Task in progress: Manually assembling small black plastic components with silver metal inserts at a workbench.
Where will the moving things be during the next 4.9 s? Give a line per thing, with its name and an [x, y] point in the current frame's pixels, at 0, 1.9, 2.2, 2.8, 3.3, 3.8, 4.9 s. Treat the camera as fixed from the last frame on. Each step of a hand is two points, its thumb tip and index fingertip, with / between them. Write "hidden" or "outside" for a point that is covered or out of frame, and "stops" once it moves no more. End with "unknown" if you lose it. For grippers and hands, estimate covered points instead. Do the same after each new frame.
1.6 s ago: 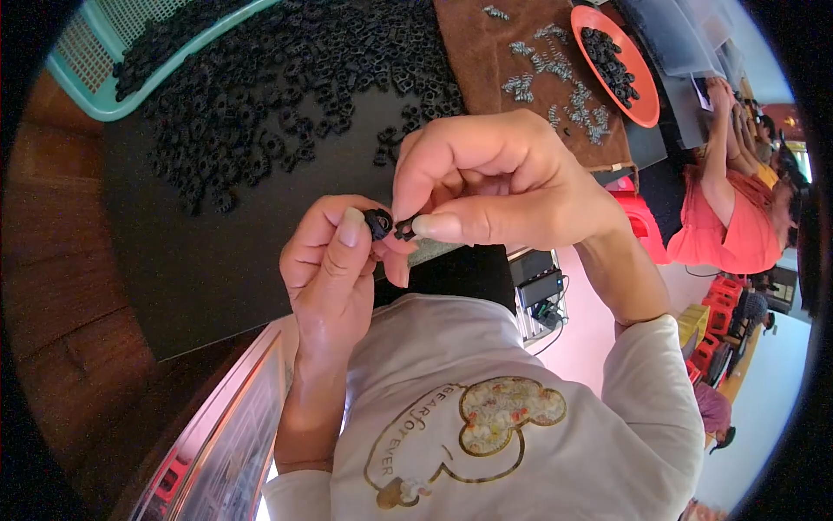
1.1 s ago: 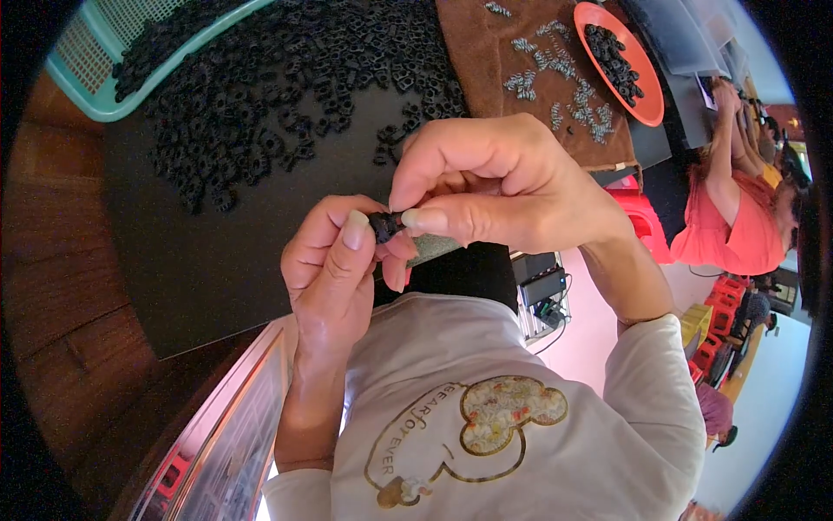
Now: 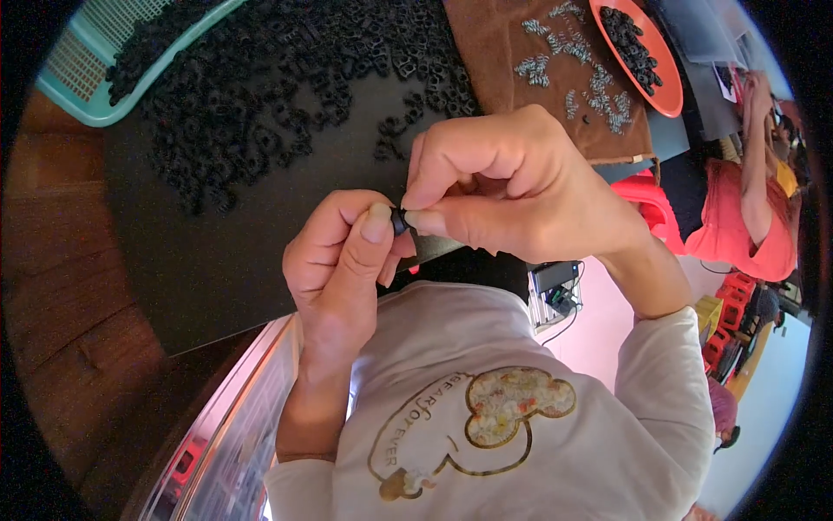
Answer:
black plastic cord-lock housing: [397, 221] [394, 234] [398, 233] [399, 231] [397, 222] [418, 237] [406, 237]
left hand: [373, 209]/[394, 211] [371, 235]/[384, 223] [374, 237]/[383, 226] [377, 234]/[394, 221] [387, 229]/[402, 219] [396, 234]/[420, 240] [387, 252]/[408, 228]
right hand: [432, 218]/[441, 226] [427, 241]/[425, 233] [425, 236]/[426, 235] [426, 230]/[425, 230] [426, 223]/[431, 220] [432, 271]/[449, 218] [422, 252]/[442, 222]

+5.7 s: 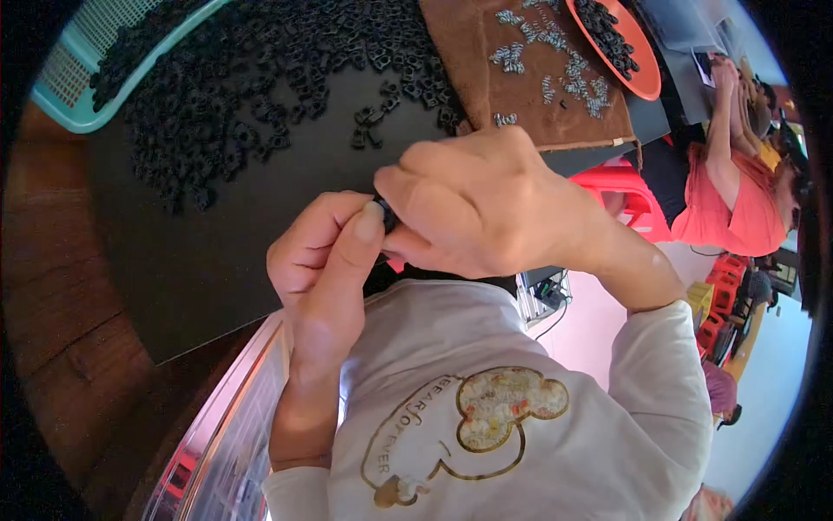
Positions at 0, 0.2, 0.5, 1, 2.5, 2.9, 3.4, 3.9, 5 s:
black plastic cord-lock housing: [385, 215] [390, 218] [385, 208] [429, 196] hidden hidden hidden hidden hidden
left hand: [364, 224]/[387, 205] [368, 214]/[392, 218] [359, 215]/[393, 213] [361, 220]/[389, 219] [384, 220]/[399, 221] [386, 222]/[400, 225] [381, 233]/[404, 234] [385, 237]/[397, 236] [301, 226]/[332, 199]
right hand: [406, 231]/[408, 192] [409, 235]/[414, 201] [420, 210]/[417, 175] [460, 170]/[481, 179] [369, 85]/[363, 73] [292, 111]/[265, 99] [305, 106]/[302, 94] [306, 131]/[302, 114] [377, 232]/[341, 195]

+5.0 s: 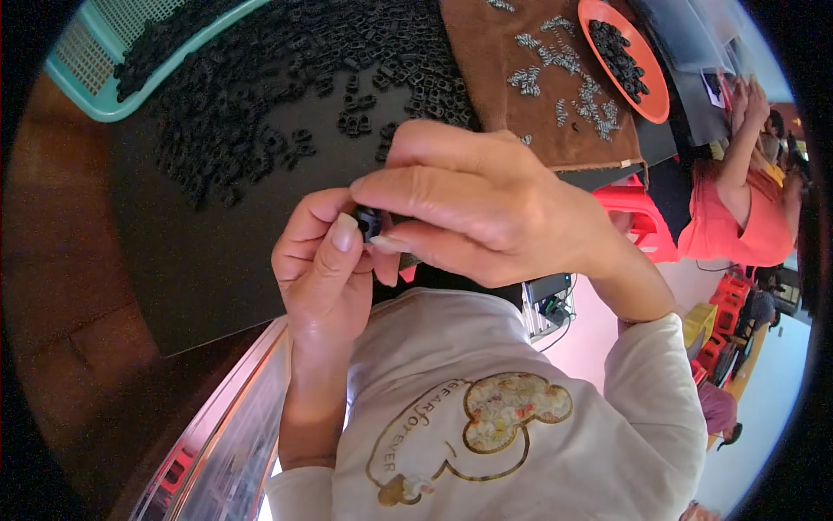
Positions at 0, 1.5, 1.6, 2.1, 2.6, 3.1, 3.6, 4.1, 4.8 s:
black plastic cord-lock housing: [367, 223] [383, 228] [383, 227] [378, 222] [376, 216] [371, 206] [377, 207] [385, 214] [380, 215]
small silver metal spring: hidden hidden hidden hidden [555, 63] [370, 177] hidden hidden hidden
left hand: [335, 220]/[363, 197] [358, 221]/[385, 228] [359, 221]/[384, 227] [352, 213]/[386, 225] [351, 206]/[383, 220] [331, 196]/[379, 199] [338, 198]/[379, 204] [352, 210]/[386, 205] [351, 210]/[384, 211]
right hand: [407, 230]/[378, 192] [566, 55]/[559, 47] [561, 56]/[550, 45] [572, 58]/[574, 53] [565, 70]/[566, 75] [406, 186]/[406, 182] [398, 227]/[381, 190] [413, 110]/[407, 96] [382, 98]/[364, 82]

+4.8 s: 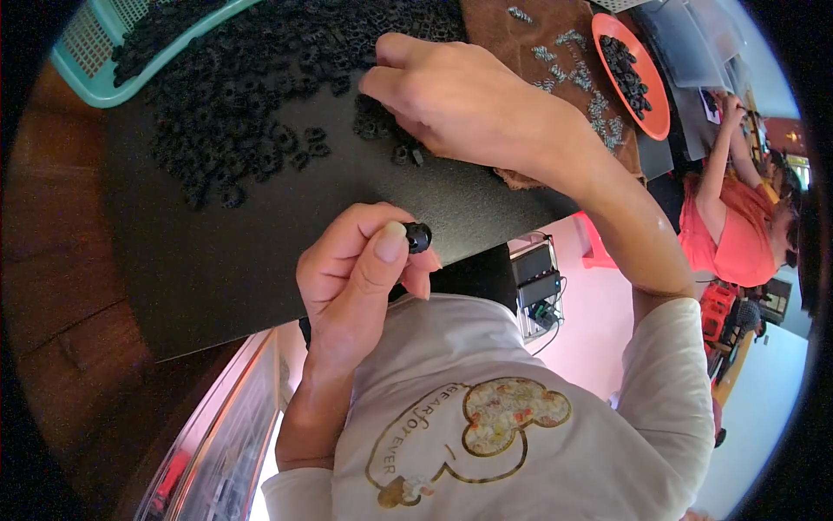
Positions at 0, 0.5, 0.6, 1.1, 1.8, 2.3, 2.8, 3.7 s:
black plastic cord-lock housing: [416, 237] [382, 223] [380, 221] [386, 221] [412, 228] [414, 240] [408, 231] [422, 248]
small black plastic plunger: hidden [424, 166] [421, 189] [409, 213] [424, 219] [422, 230] [424, 214] hidden
left hand: [390, 232]/[418, 232] [346, 224]/[385, 222] [345, 221]/[384, 218] [347, 219]/[382, 209] [389, 226]/[414, 228] [393, 239]/[413, 235] [387, 239]/[408, 229] [393, 261]/[419, 230]
right hand: [409, 114]/[392, 97] [433, 183]/[434, 172] [439, 190]/[442, 185] [432, 211]/[436, 210] [444, 220]/[452, 222] [452, 236]/[460, 242] [440, 232]/[455, 227] [432, 258]/[438, 206]

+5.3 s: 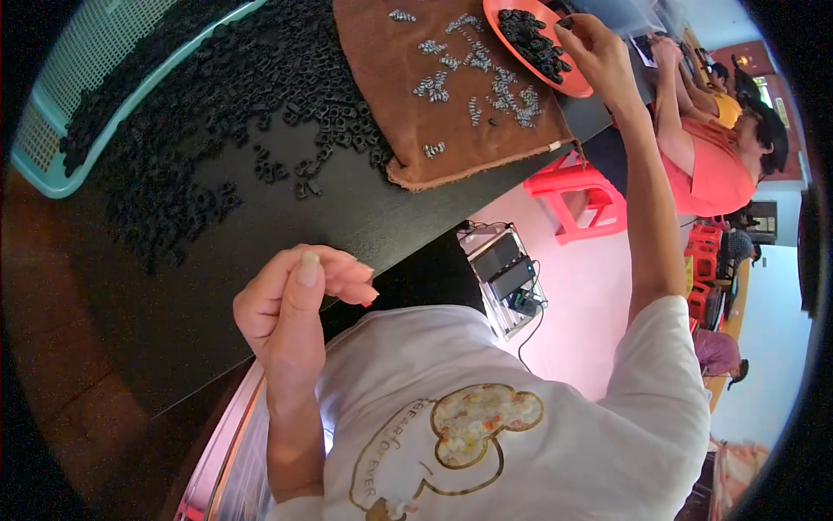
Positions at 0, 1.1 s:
right hand: [561, 31]/[566, 22] [295, 175]/[271, 161]

